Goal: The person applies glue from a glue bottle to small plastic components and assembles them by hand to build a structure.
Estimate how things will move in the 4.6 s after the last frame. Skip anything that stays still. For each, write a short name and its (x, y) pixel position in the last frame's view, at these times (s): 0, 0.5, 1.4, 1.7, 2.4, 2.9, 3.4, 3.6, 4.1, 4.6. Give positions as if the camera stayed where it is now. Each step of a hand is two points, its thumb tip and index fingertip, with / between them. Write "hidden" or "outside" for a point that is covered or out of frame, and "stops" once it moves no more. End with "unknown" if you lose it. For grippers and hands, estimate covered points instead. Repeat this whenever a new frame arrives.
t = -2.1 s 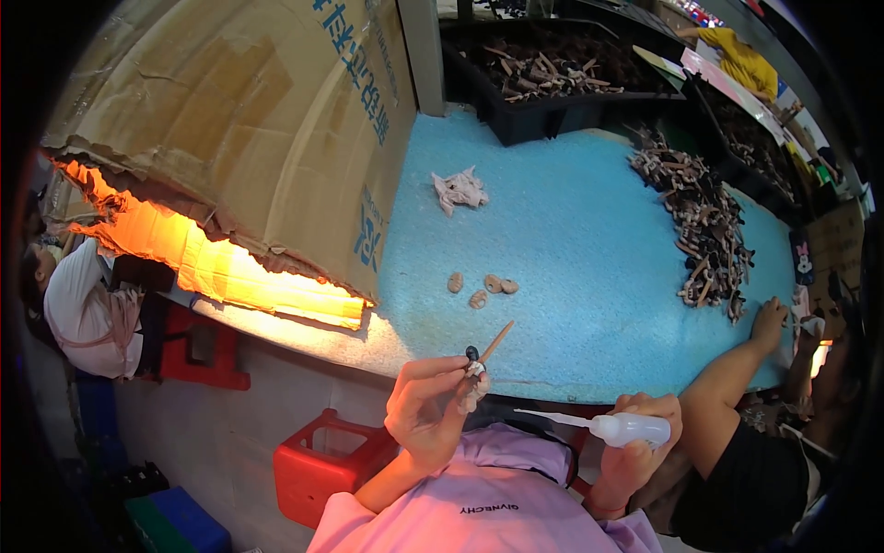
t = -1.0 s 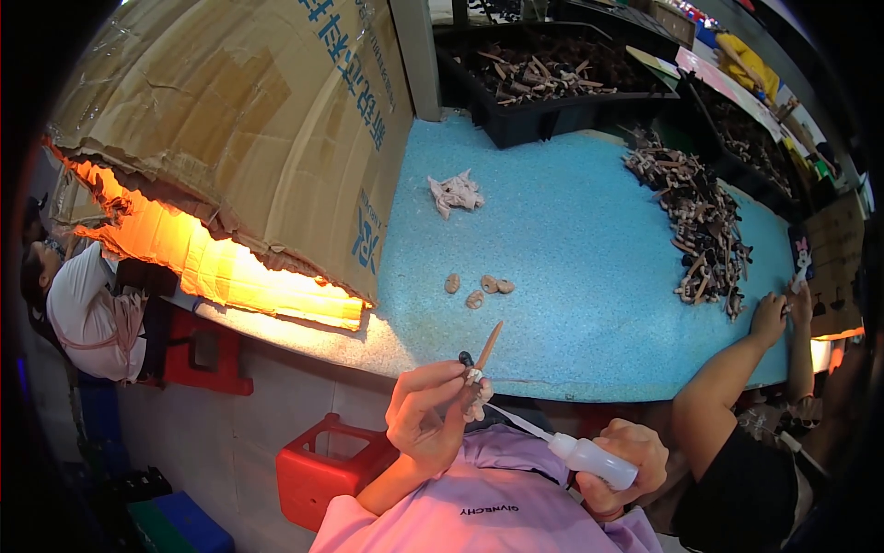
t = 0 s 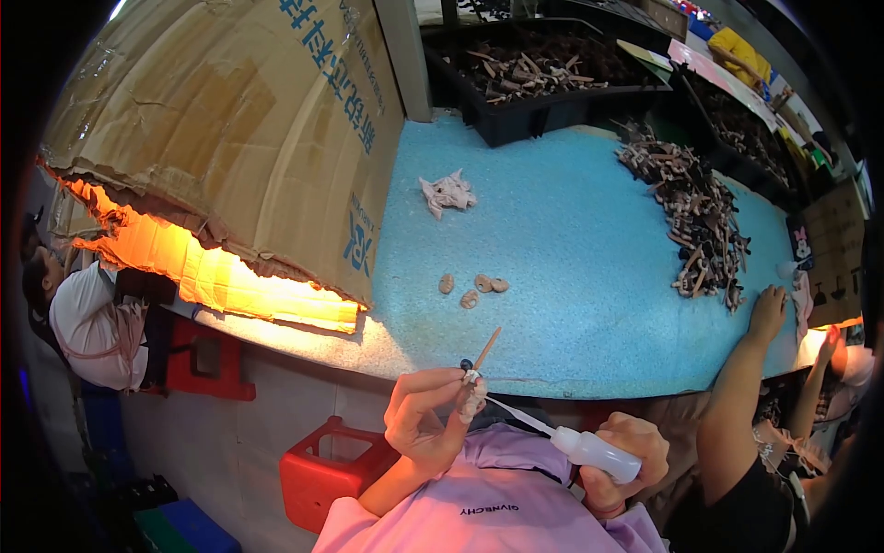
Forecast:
small toy figurine with a brown sword: (472, 386) (468, 384) (470, 381) (473, 382) (472, 382) (471, 381) (472, 382) (462, 380) (422, 370) (423, 375)
translucent glue bottle with a long nozzle: (599, 455) (605, 458) (583, 455) (578, 449) (575, 456) (584, 445) (630, 354) (606, 300) (580, 282) (580, 282)
left hand: (470, 397)/(457, 386) (472, 397)/(456, 383) (478, 402)/(457, 383) (479, 405)/(461, 385) (477, 405)/(459, 385) (477, 404)/(458, 384) (475, 403)/(466, 379) (463, 403)/(453, 376) (421, 386)/(412, 369) (426, 393)/(410, 372)
right hand: (572, 469)/(606, 436) (582, 476)/(619, 439) (550, 492)/(592, 443) (552, 464)/(585, 435) (546, 468)/(582, 440) (551, 463)/(588, 434) (625, 362)/(634, 338) (596, 317)/(606, 300) (594, 323)/(598, 304) (517, 298)/(511, 285)

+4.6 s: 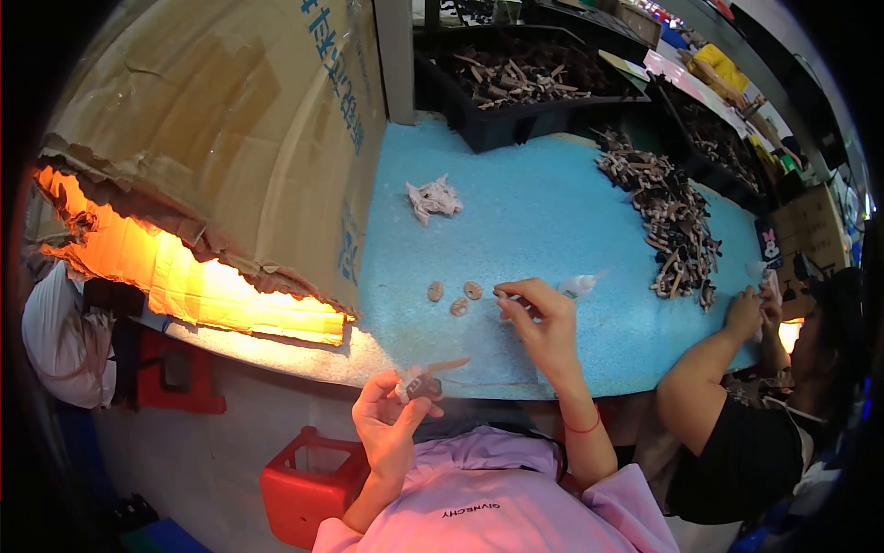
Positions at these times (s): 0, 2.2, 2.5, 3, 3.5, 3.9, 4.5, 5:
small toy figurine with a brown sword: (420, 386) (464, 386) (465, 387) (467, 389) stops
small beige oval plastic piece: (501, 293) (492, 397) (493, 396) (491, 396) (492, 392) (494, 393) (492, 397) (497, 400)
left hand: (425, 404)/(407, 383) (448, 387)/(452, 386) (450, 392)/(451, 384) (451, 393)/(454, 390) (449, 389)/(455, 386) (452, 389)/(457, 384) (455, 388)/(458, 378) (454, 393)/(460, 388)
right hand: (507, 304)/(502, 292) (501, 401)/(504, 390) (500, 401)/(504, 389) (502, 400)/(504, 391) (500, 395)/(498, 386) (500, 396)/(505, 388) (506, 397)/(506, 391) (505, 406)/(509, 391)

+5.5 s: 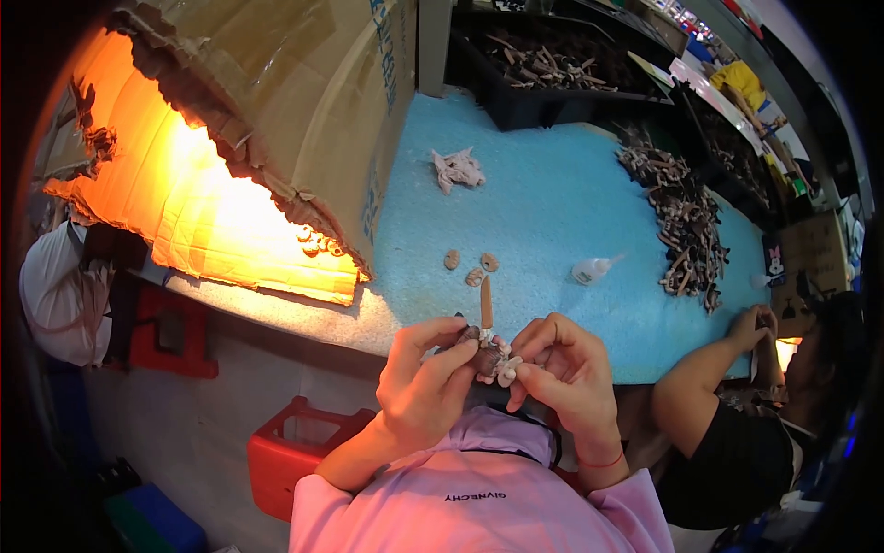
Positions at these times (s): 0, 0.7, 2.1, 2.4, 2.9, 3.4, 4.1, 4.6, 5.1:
left hand: (462, 361)/(471, 348) (486, 385)/(479, 331) (491, 390)/(488, 336) (488, 387)/(489, 338) (490, 382)/(490, 336) (493, 379)/(489, 335) (486, 382)/(487, 337) (497, 391)/(494, 339) (492, 391)/(493, 339)
right hand: (516, 371)/(522, 361) (518, 373)/(525, 363) (523, 373)/(523, 364) (522, 375)/(520, 367) (518, 369)/(520, 363) (516, 366)/(521, 347) (527, 368)/(528, 337) (529, 380)/(540, 346) (527, 379)/(530, 351)

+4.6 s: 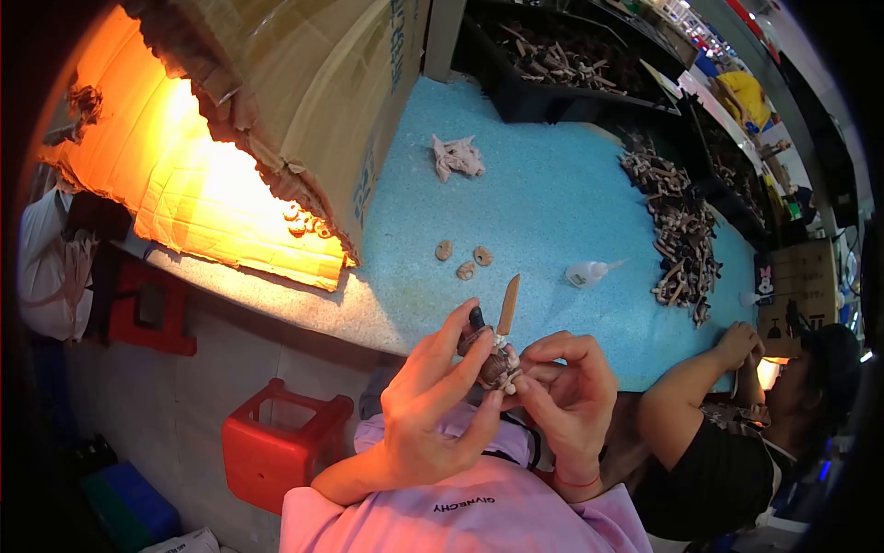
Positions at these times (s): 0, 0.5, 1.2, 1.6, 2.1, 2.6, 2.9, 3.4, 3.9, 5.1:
small toy figurine with a brown sword: (493, 359) (493, 361) (490, 360) (490, 363) (481, 362) (487, 364) (496, 366) (473, 328) (468, 335) (462, 347)
small beige oval plastic piece: (510, 383) (508, 384) (507, 384) (505, 389) (496, 389) (501, 390) (508, 391) (478, 348) (474, 357) (425, 338)
left hand: (486, 393)/(487, 339) (481, 393)/(487, 339) (480, 390)/(483, 340) (480, 394)/(479, 340) (473, 388)/(459, 323) (476, 392)/(472, 332) (480, 394)/(487, 334) (461, 348)/(459, 294) (466, 368)/(456, 298) (401, 348)/(474, 315)
right hand: (520, 385)/(534, 350) (518, 384)/(524, 354) (513, 377)/(510, 346) (511, 379)/(507, 351) (503, 378)/(502, 347) (508, 384)/(509, 353) (514, 383)/(516, 339) (520, 375)/(510, 297) (522, 368)/(534, 280) (560, 355)/(569, 305)

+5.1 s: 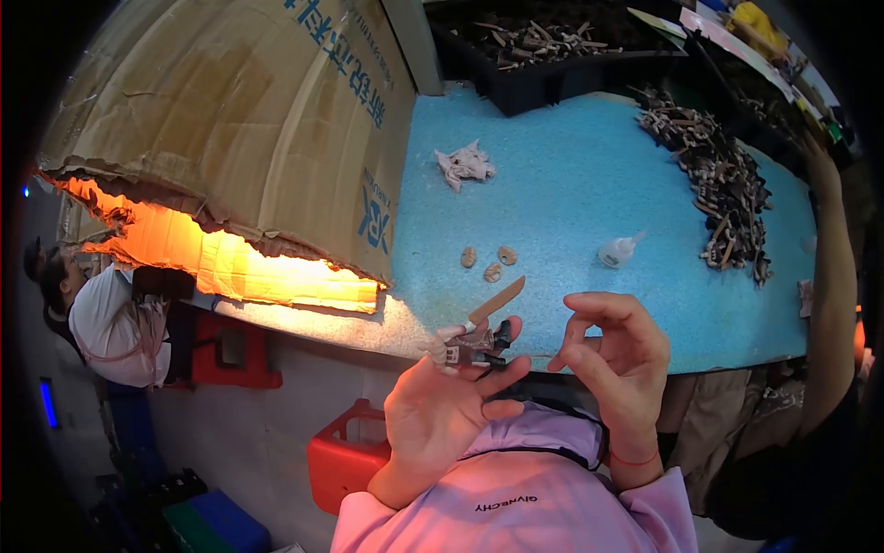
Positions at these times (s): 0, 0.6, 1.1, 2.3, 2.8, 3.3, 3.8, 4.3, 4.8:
small toy figurine with a brown sword: (470, 350) (468, 345) (469, 354) (467, 365) (472, 368) (475, 376) (481, 373) (489, 383) (498, 386)
left hand: (409, 357)/(481, 317) (408, 354)/(471, 317) (406, 353)/(481, 324) (406, 365)/(458, 339) (410, 362)/(478, 350) (417, 372)/(480, 352) (445, 401)/(489, 341) (510, 412)/(486, 355) (504, 416)/(491, 362)
right hand: (566, 347)/(566, 294) (568, 342)/(546, 305) (561, 368)/(555, 339) (490, 401)/(498, 306) (478, 396)/(478, 349) (481, 381)/(477, 352) (499, 377)/(482, 328) (503, 408)/(535, 271) (500, 422)/(485, 335)

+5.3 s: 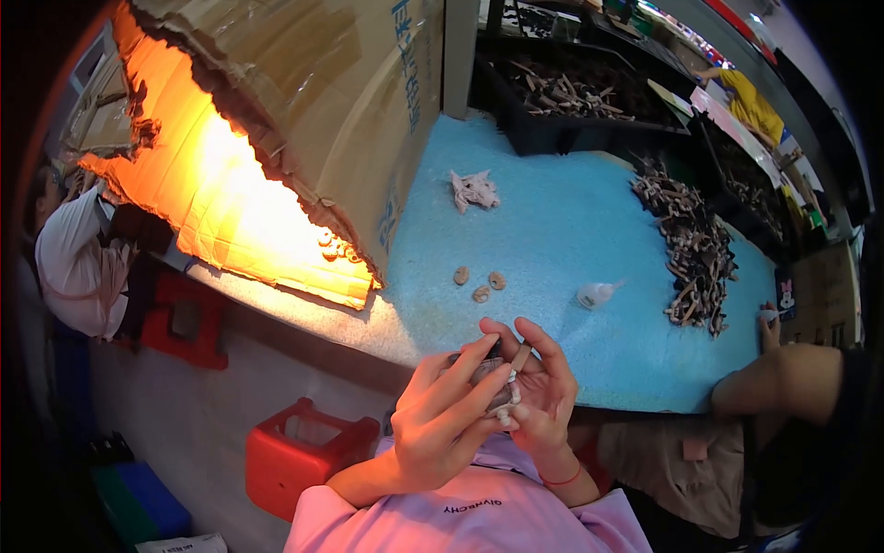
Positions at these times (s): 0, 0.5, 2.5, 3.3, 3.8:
small toy figurine with a brown sword: (497, 383) (504, 376) (509, 366) hidden hidden
left hand: (499, 422)/(502, 370) (509, 413)/(518, 366) (498, 393)/(518, 364) (482, 365)/(490, 334) (489, 373)/(507, 340)
right hand: (506, 413)/(514, 322) (522, 401)/(522, 312) (509, 395)/(523, 316) (504, 377)/(517, 309) (501, 369)/(519, 307)

